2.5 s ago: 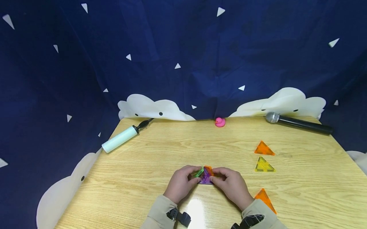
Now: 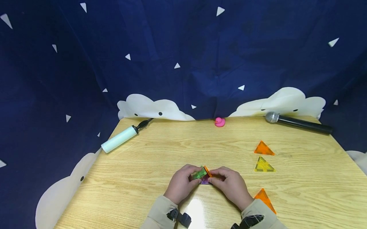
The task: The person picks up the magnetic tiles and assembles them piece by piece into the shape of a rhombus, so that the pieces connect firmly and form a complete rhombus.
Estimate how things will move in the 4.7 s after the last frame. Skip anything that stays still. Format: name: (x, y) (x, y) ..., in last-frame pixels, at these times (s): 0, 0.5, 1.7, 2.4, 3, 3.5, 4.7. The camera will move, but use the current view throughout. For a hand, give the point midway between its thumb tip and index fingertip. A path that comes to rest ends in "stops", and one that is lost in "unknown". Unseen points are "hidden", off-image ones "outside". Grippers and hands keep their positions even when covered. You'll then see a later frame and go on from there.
green triangular magnetic tile: (200, 173) (200, 173) (199, 173) (200, 173) (202, 176) (203, 177) (190, 170)
purple triangular magnetic tile: (205, 181) (205, 181) (205, 181) (206, 181) (209, 182) (210, 183) (198, 173)
orange triangular magnetic tile: (208, 171) (208, 171) (208, 171) (209, 171) (210, 172) (210, 172) (197, 165)
left hand: (203, 174) (203, 174) (203, 173) (204, 173) (207, 174) (208, 175) (194, 168)
right hand: (210, 177) (210, 177) (210, 177) (211, 177) (212, 175) (212, 175) (236, 175)

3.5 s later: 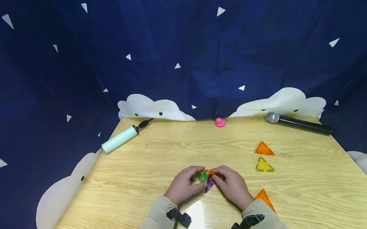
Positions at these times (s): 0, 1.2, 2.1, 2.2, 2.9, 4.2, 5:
green triangular magnetic tile: (203, 177) (191, 170) (184, 166) stops
purple triangular magnetic tile: (210, 183) (199, 173) (191, 168) (191, 169) (193, 165) (191, 168) (191, 168)
orange triangular magnetic tile: (210, 172) (197, 165) (189, 160) stops
left hand: (208, 175) (194, 168) (187, 164) (187, 164) (191, 159) (255, 188) (262, 198)
right hand: (212, 175) (237, 175) (267, 165) (272, 164) (286, 160) (267, 169) (264, 170)

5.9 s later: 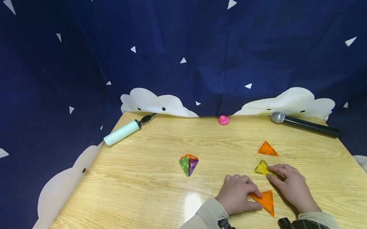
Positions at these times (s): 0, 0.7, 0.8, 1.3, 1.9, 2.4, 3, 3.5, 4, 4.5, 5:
yellow triangular magnetic tile: (263, 169) (262, 169) (262, 169) (263, 169) (260, 168) (262, 168) (258, 168) (249, 168) (244, 168) (237, 167) (233, 166)
orange triangular magnetic tile: (265, 201) (253, 194) (250, 191) stops
left hand: (263, 203) (248, 196) (246, 194) (244, 194) (248, 177) (262, 171) (256, 167) (251, 170) (248, 168) (241, 166) (235, 166)
right hand: (268, 171) (268, 172) (268, 172) (269, 172) (266, 169) (261, 181) (252, 189) stops

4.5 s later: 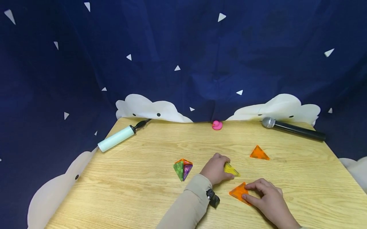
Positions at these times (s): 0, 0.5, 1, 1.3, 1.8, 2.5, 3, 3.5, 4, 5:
yellow triangular magnetic tile: (230, 170) (226, 170) (223, 172) (219, 171) (216, 171) (213, 172) stops
orange triangular magnetic tile: (241, 193) (241, 193) (241, 193) (241, 193) (241, 193) (241, 193) (239, 191) (235, 190) (233, 189) (232, 188)
left hand: (234, 169) (228, 170) (223, 169) (221, 169) (215, 174) (213, 175) stops
right hand: (244, 192) (244, 192) (244, 191) (244, 192) (244, 192) (243, 190) (242, 191) (239, 191) stops

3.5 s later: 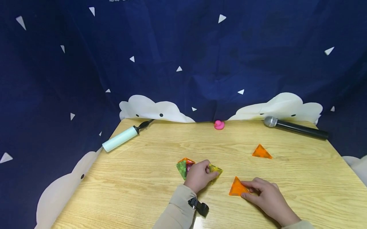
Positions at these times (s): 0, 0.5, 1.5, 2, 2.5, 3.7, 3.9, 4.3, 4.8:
yellow triangular magnetic tile: (214, 170) (214, 170) (214, 172) (214, 172) (215, 173) (217, 174) (218, 174) (219, 175) (222, 177)

